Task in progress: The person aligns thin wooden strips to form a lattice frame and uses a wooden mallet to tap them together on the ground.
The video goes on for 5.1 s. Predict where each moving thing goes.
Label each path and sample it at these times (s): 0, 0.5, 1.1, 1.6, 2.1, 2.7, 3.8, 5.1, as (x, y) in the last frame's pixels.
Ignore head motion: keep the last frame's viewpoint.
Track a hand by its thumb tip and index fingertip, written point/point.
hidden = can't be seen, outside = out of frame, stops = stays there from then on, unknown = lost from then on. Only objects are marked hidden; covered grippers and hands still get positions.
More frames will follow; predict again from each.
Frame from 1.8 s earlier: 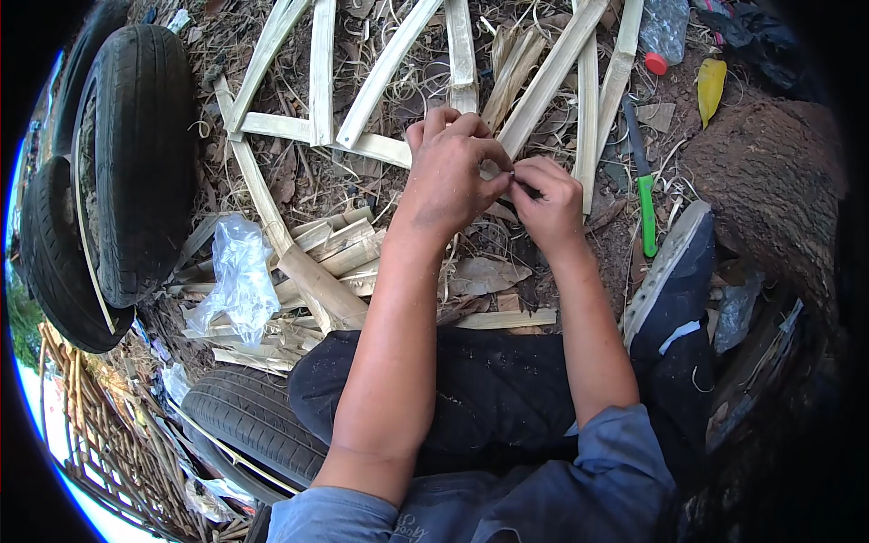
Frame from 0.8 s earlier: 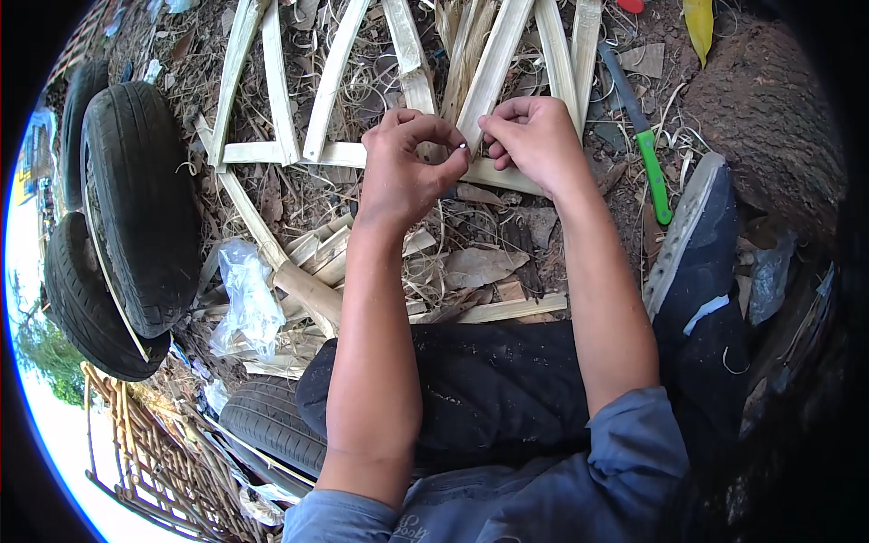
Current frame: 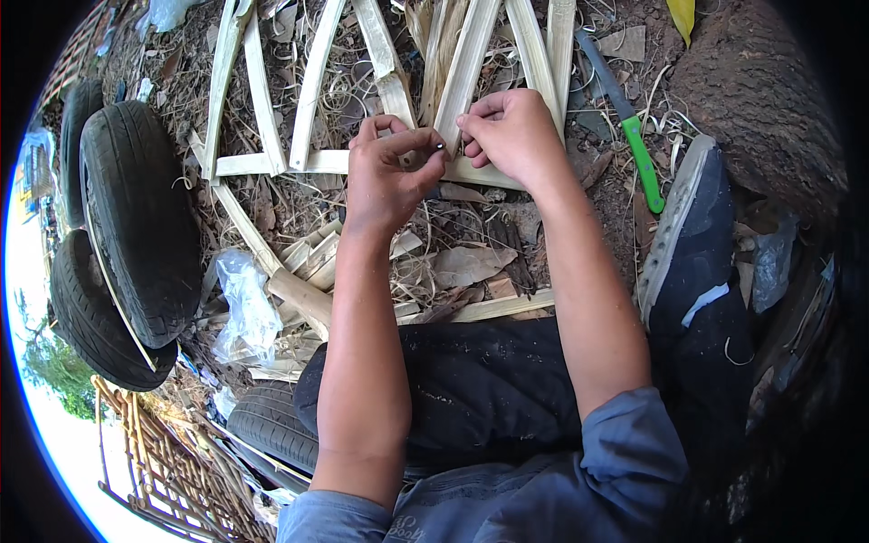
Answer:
left hand: (438, 160)/(434, 140) (436, 163)/(433, 141) (437, 163)/(437, 139) (435, 161)/(438, 141) (441, 156)/(438, 135) (441, 156)/(438, 137) (433, 159)/(435, 144) (415, 149)/(402, 149)
right hand: (458, 119)/(465, 125) (457, 127)/(470, 122) (442, 148)/(451, 145) (442, 154)/(452, 151) (440, 147)/(449, 144) (446, 145)/(452, 142) (440, 151)/(452, 147) (767, 402)/(771, 408)

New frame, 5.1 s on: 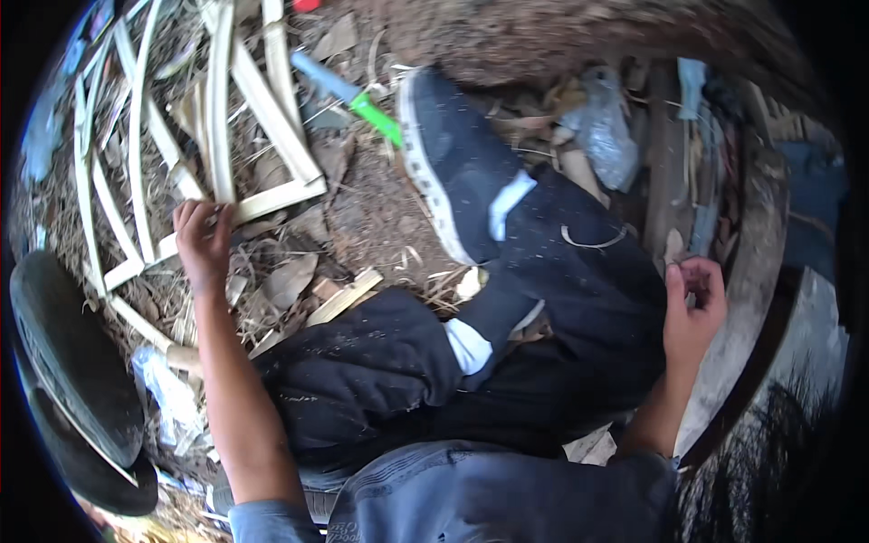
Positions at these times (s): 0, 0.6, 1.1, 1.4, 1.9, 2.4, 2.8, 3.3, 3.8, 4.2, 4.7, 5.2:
thick wooden stick mallet: hidden hidden hidden (647, 218) (807, 348) (599, 296) (382, 211) (368, 240) (377, 232) (389, 213) (379, 226) (384, 225)
left hand: (228, 207)/(219, 211) (238, 196)/(226, 200) (230, 193)/(220, 194) (244, 184)/(232, 188) (246, 185)/(236, 187) (235, 189)/(227, 192) (250, 199)/(239, 197) (259, 204)/(249, 194) (255, 207)/(250, 199) (259, 205)/(249, 198) stops
right hand: (673, 265)/(682, 268) (663, 288)/(659, 274) (635, 302)/(649, 284) (636, 320)/(655, 304) (663, 443)/(689, 397) (590, 404)/(577, 365) (428, 329)/(437, 290) (459, 331)/(463, 297) (464, 324)/(470, 290) (466, 323)/(469, 288) (462, 322)/(466, 287) (460, 330)/(464, 295)

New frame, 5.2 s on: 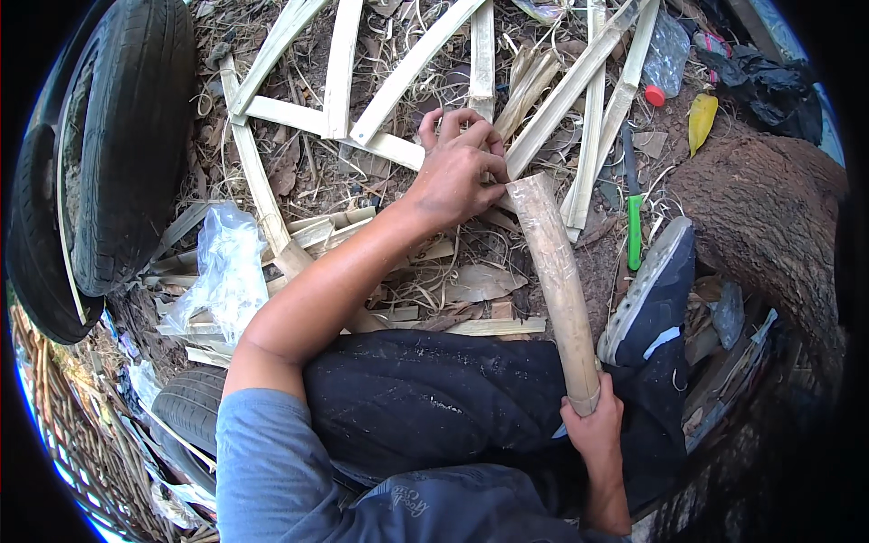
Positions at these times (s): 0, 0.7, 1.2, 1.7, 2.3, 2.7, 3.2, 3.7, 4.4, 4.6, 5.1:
thick wooden stick mallet: (561, 285) (558, 287) (557, 289) (574, 285) (564, 283) (562, 281) (578, 282) (579, 282) (577, 293) (580, 292) (599, 177)
right hand: (567, 399)/(588, 376) (564, 400)/(584, 376) (565, 400)/(583, 376) (566, 398)/(587, 375) (569, 396)/(589, 371) (570, 397)/(591, 369) (576, 397)/(601, 371) (578, 397)/(601, 372) (579, 400)/(596, 376) (576, 404)/(595, 379) (547, 289)/(567, 250)

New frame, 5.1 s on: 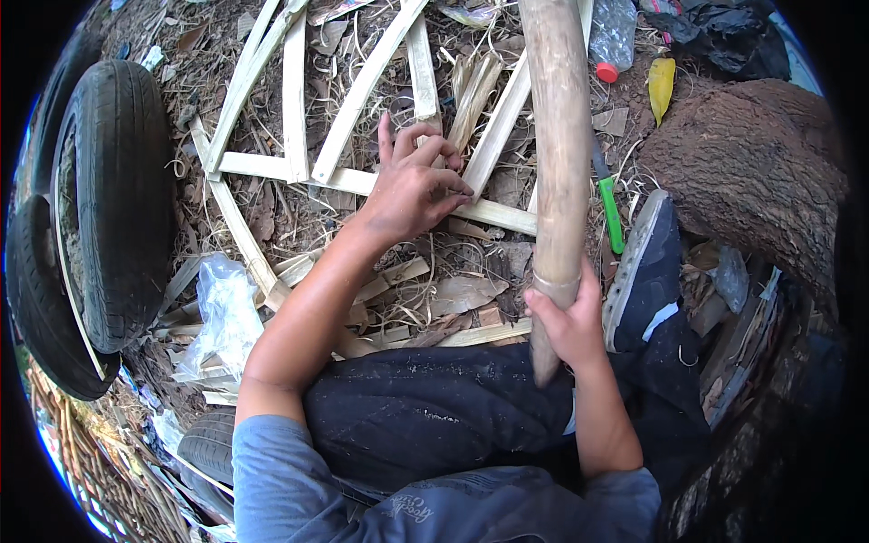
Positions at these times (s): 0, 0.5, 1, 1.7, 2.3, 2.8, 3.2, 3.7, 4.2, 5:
thick wooden stick mallet: (562, 170) (526, 142) (525, 143) (506, 140) (512, 136) (542, 256) (529, 289) (527, 294) (539, 297) (558, 281)
right hand: (527, 291)/(544, 249) (500, 210)/(504, 173) (489, 210)/(500, 181) (471, 191)/(496, 169) (479, 190)/(501, 172) (561, 382)/(589, 349) (563, 405)/(589, 372) (552, 407)/(579, 375) (555, 407)/(584, 378) (558, 400)/(588, 369)

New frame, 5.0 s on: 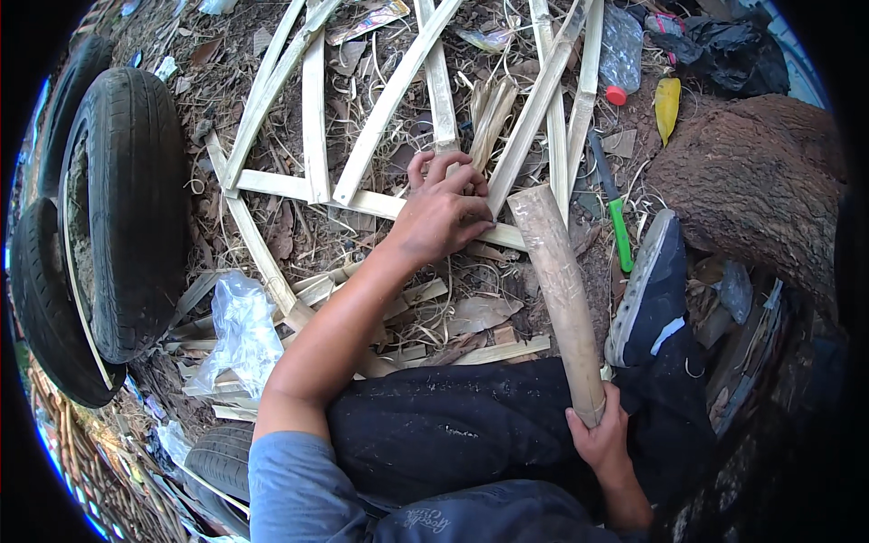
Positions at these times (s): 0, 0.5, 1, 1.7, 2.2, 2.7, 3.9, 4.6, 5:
thick wooden stick mallet: (565, 299) (556, 306) (545, 310) (573, 244) (514, 140) (502, 110) (517, 145) (565, 282) (560, 295)
left hand: (479, 230)/(479, 219) (477, 229)/(477, 215) (475, 227)/(476, 213) (476, 229)/(472, 217) (471, 226)/(467, 217) (464, 219)/(469, 209) (471, 228)/(472, 212) stops
right hand: (568, 413)/(596, 382) (570, 414)/(595, 383) (567, 414)/(593, 382) (552, 371)/(582, 332) (484, 256)/(508, 214) (471, 205)/(505, 181) (483, 212)/(506, 183) (570, 399)/(596, 366) (578, 405)/(603, 369)

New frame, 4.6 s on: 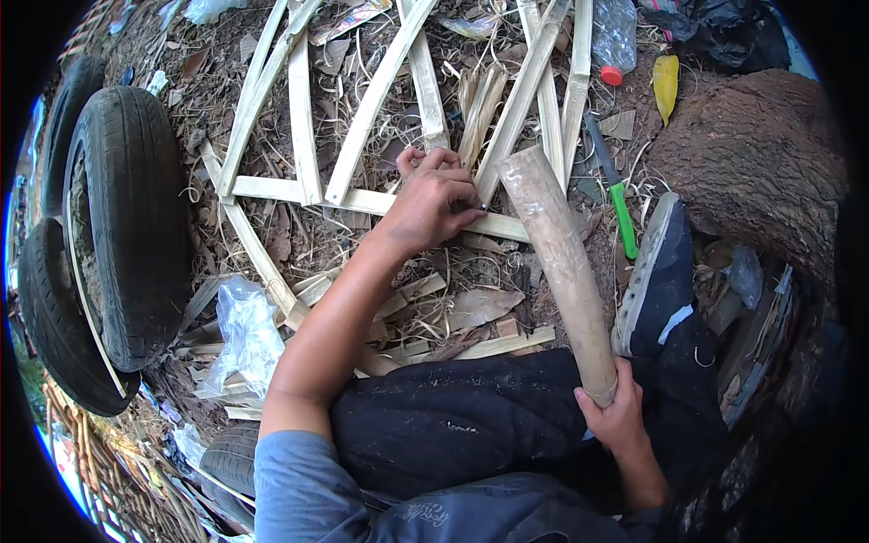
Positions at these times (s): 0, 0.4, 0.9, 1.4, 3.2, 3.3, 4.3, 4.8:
thick wooden stick mallet: (570, 271) (565, 284) (585, 279) (552, 294) (591, 239) (586, 218) (529, 144) (527, 147)
left hand: (474, 218)/(471, 205) (473, 220)/(470, 206) (476, 221)/(471, 207) (477, 215)/(478, 200) (469, 216)/(473, 209) (465, 216)/(468, 210) (468, 203)/(469, 196) (455, 194)/(458, 185)
right hand: (577, 392)/(604, 358) (586, 398)/(611, 360) (586, 400)/(610, 362) (585, 403)/(610, 363) (568, 360)/(588, 325) (561, 337)/(580, 302) (497, 205)/(522, 170) (496, 209)/(515, 180)

